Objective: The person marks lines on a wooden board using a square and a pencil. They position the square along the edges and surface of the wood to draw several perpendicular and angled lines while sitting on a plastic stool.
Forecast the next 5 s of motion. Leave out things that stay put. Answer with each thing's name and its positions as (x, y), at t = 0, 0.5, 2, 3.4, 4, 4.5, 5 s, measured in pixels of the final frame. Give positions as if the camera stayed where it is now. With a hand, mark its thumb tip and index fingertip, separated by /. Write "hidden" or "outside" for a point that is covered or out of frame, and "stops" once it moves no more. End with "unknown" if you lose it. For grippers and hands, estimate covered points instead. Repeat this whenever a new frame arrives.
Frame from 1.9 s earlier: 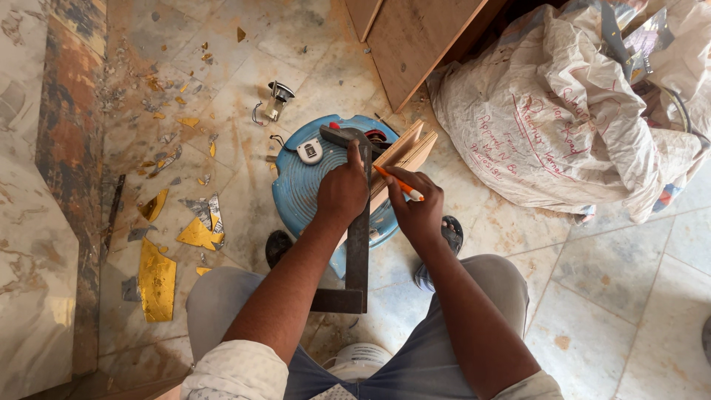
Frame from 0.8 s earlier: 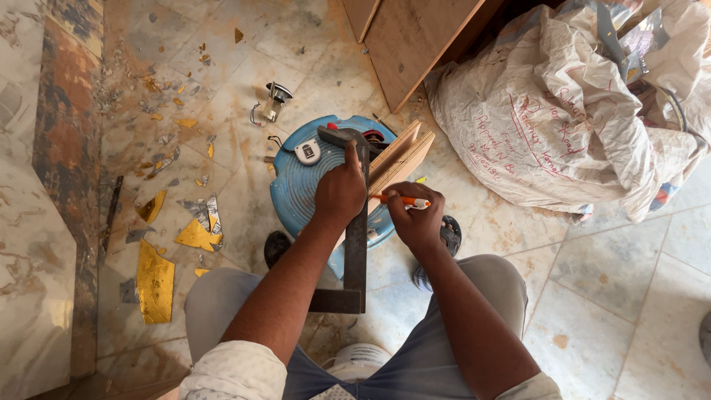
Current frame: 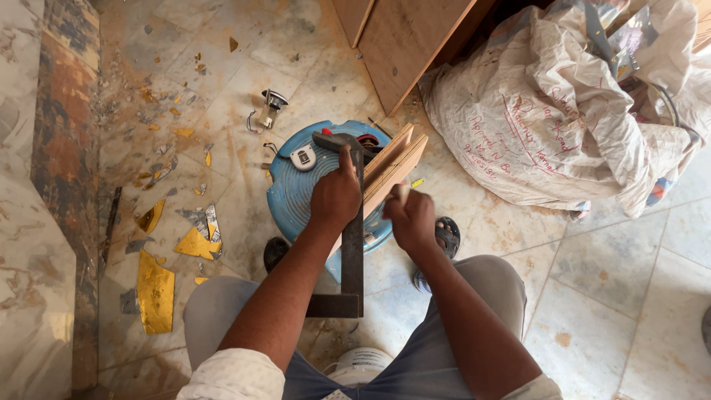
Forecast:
dark metal try square: (352, 243) (354, 241) (341, 251) stops
orange pencil: (401, 197) (372, 246) (366, 277) stops
left hand: (355, 170)/(345, 147) (354, 169)/(343, 145) (334, 167)/(342, 160) (339, 169)/(334, 167) (341, 172)/(338, 173) stops
right hand: (393, 200)/(387, 212) (356, 246)/(362, 260) (344, 276)/(360, 291) (339, 280)/(360, 293) (340, 281)/(358, 292) stops

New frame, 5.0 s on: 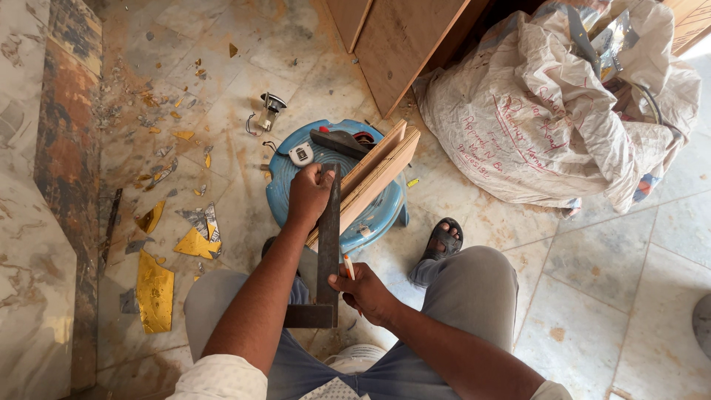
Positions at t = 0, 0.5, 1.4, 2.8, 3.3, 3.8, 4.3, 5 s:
orange pencil: (351, 273) (351, 273) (351, 273) (352, 273) (352, 273) (352, 273) (353, 273) (381, 243)
right hand: (329, 276)/(343, 288) (329, 276)/(344, 288) (328, 276)/(345, 288) (330, 276)/(347, 288) (331, 276)/(347, 289) (330, 276)/(348, 288) (331, 276)/(350, 286) (364, 240)/(354, 246)

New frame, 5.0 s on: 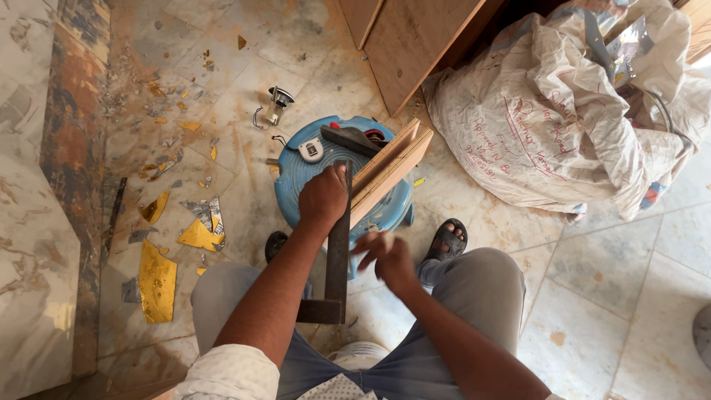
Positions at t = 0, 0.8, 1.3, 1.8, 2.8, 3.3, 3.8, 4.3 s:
orange pencil: (389, 243) (383, 191) (381, 192) (378, 192) (374, 209) (375, 212) (379, 212) (390, 213)
right hand: (372, 239)/(362, 245) (374, 188)/(371, 180) (373, 189)/(370, 182) (369, 188)/(367, 179) (366, 204)/(363, 197) (365, 207)/(362, 201) (368, 205)/(363, 202) (381, 206)/(380, 218)

